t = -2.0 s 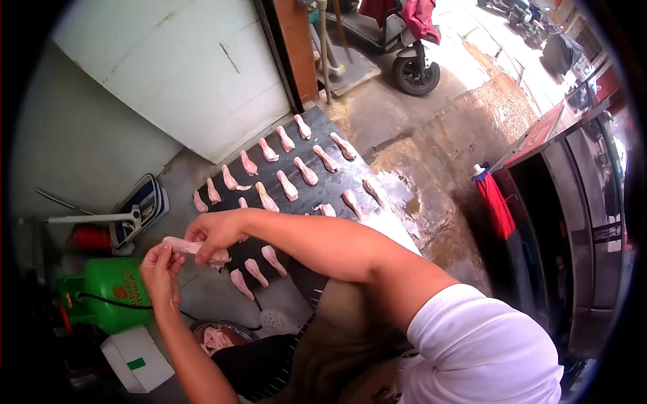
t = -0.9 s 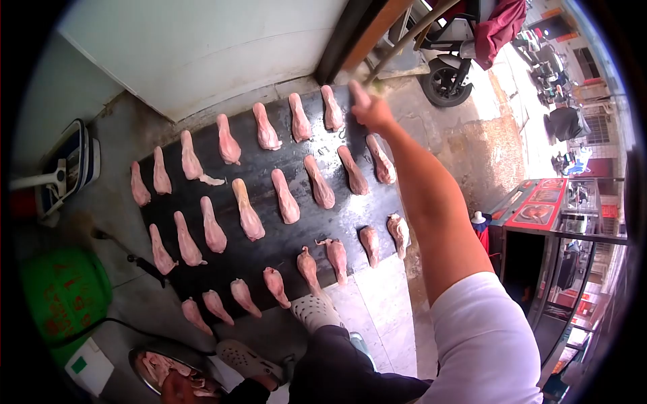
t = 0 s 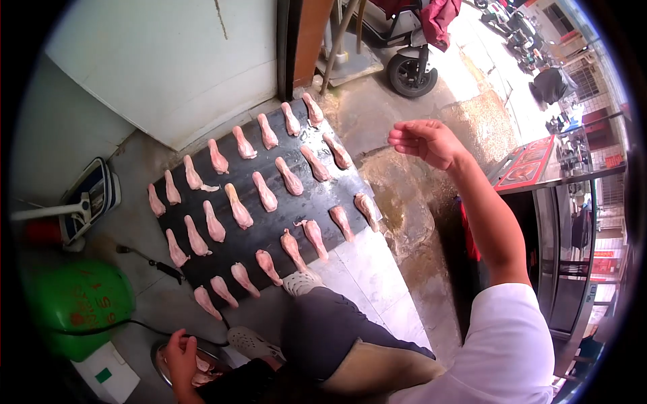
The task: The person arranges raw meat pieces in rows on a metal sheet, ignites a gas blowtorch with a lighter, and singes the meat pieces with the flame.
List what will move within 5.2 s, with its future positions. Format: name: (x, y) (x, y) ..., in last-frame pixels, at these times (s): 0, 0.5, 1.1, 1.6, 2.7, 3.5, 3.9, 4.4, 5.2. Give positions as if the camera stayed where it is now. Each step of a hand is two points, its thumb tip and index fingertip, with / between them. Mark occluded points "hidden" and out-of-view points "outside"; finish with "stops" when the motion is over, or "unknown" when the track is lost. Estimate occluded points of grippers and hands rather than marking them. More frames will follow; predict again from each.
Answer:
gas blowtorch with black hose: (157, 265) (157, 265) (157, 265) (157, 265) (148, 342) hidden outside outside (346, 395)
left hand: (193, 341)/(184, 332) outside (252, 370)/(256, 371) (188, 290)/(188, 294) (178, 358)/(181, 359) unknown
right hand: (409, 126)/(397, 129) (406, 274)/(406, 274) (456, 275)/(456, 274) (410, 320)/(412, 319) (430, 323)/(431, 320) (455, 398)/(459, 376) outside (338, 395)/(330, 383) (351, 379)/(347, 369)

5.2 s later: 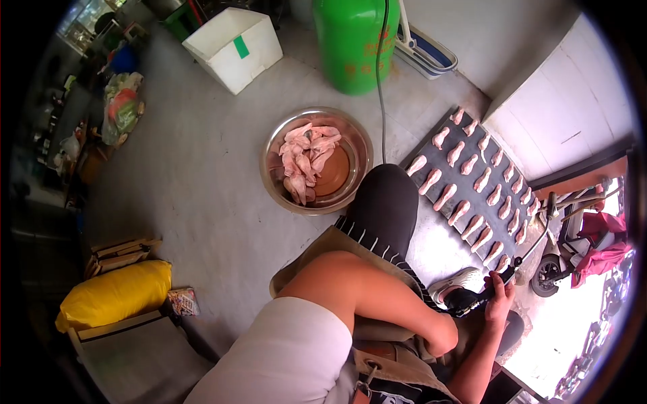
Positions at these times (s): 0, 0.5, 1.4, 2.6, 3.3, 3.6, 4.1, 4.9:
gas blowtorch with black hose: (512, 269) (512, 210) (488, 191) stops
left hand: (435, 353)/(436, 349) (450, 338)/(451, 339) (486, 325)/(487, 326) (497, 333)/(499, 332) (499, 329)/(501, 329) (500, 329)/(502, 329) stops
right hand: (497, 276)/(493, 273) (501, 230)/(497, 234) (485, 219)/(481, 221) stops

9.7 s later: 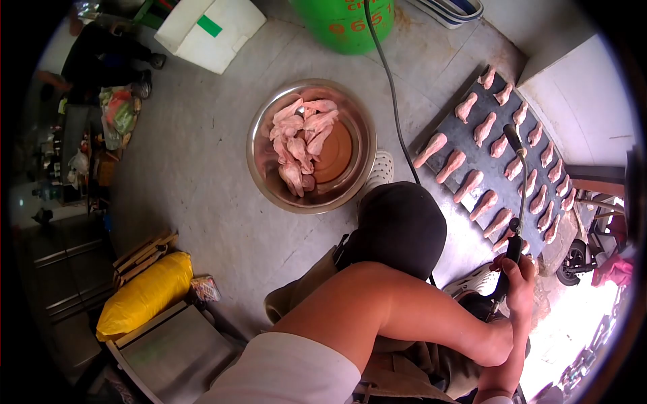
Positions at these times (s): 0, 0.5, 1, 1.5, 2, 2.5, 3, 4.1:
gas blowtorch with black hose: (516, 235) (524, 244) (541, 291) (544, 319) (543, 307) (540, 301) (544, 298) (532, 312)
left hand: (493, 358)/(491, 357) (484, 349)/(481, 346) outside outside outside outside outside outside
right hand: (507, 263)/(501, 263) (511, 266)/(505, 268) (522, 307)/(517, 301) (526, 330)/(520, 321) (523, 321)/(516, 313) (522, 315)/(516, 308) (524, 316)/(517, 309) (511, 332)/(505, 322)

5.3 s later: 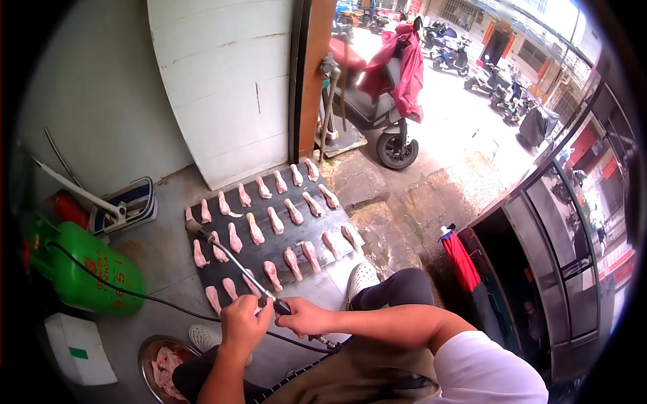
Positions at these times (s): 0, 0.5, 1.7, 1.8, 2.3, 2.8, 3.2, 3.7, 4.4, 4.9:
gas blowtorch with black hose: (275, 301) (269, 288) (269, 293) (269, 297) (264, 300) (308, 295) (366, 359) (365, 371) (326, 357) (286, 339)
small lighter: hidden hidden hidden hidden hidden (210, 293) (181, 293) (195, 305) (307, 376) hidden
left hand: (270, 301)/(260, 304) (271, 292)/(257, 303) (266, 293)/(257, 303) (266, 298)/(253, 305) (259, 299)/(258, 308) (217, 292)/(217, 300) (185, 291)/(196, 300) (201, 305)/(200, 310) (321, 381)/(302, 370) (269, 353)/(271, 357)
right hand: (277, 319)/(279, 316) (277, 313)/(284, 314) (271, 315)/(275, 316) (272, 318)/(277, 320) (267, 320)/(275, 322) (308, 317)/(323, 323) (363, 381)/(376, 375) (361, 392)/(370, 385) (337, 374)/(345, 368) (326, 347)/(307, 347)

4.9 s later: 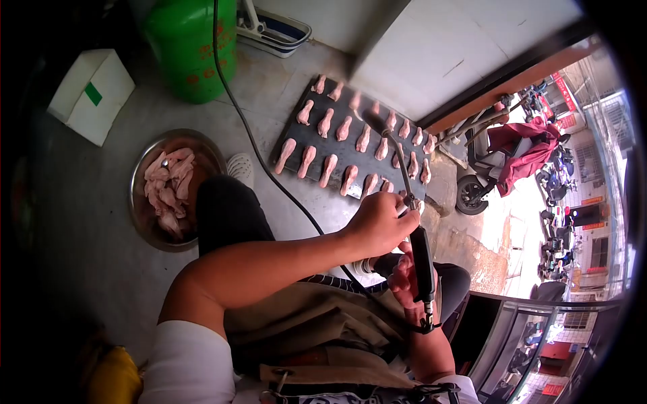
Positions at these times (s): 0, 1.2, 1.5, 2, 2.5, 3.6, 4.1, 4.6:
gas blowtorch with black hose: (414, 220) (364, 177) (353, 165) (346, 165) (349, 163) (224, 104) (216, 111) (210, 114)
left hand: (418, 215)/(399, 223) (365, 179)/(347, 186) (351, 166)/(336, 174) (341, 164)/(334, 175) (347, 163)/(337, 172) (312, 211)/(317, 214) (308, 175)/(313, 186) (312, 154)/(312, 173)
right hand: (418, 253)/(400, 243) (377, 195)/(385, 176) (363, 185)/(373, 168) (354, 184)/(368, 166) (357, 183)/(372, 162) (232, 98)/(221, 99) (213, 110)/(218, 109) (206, 114)/(214, 112)

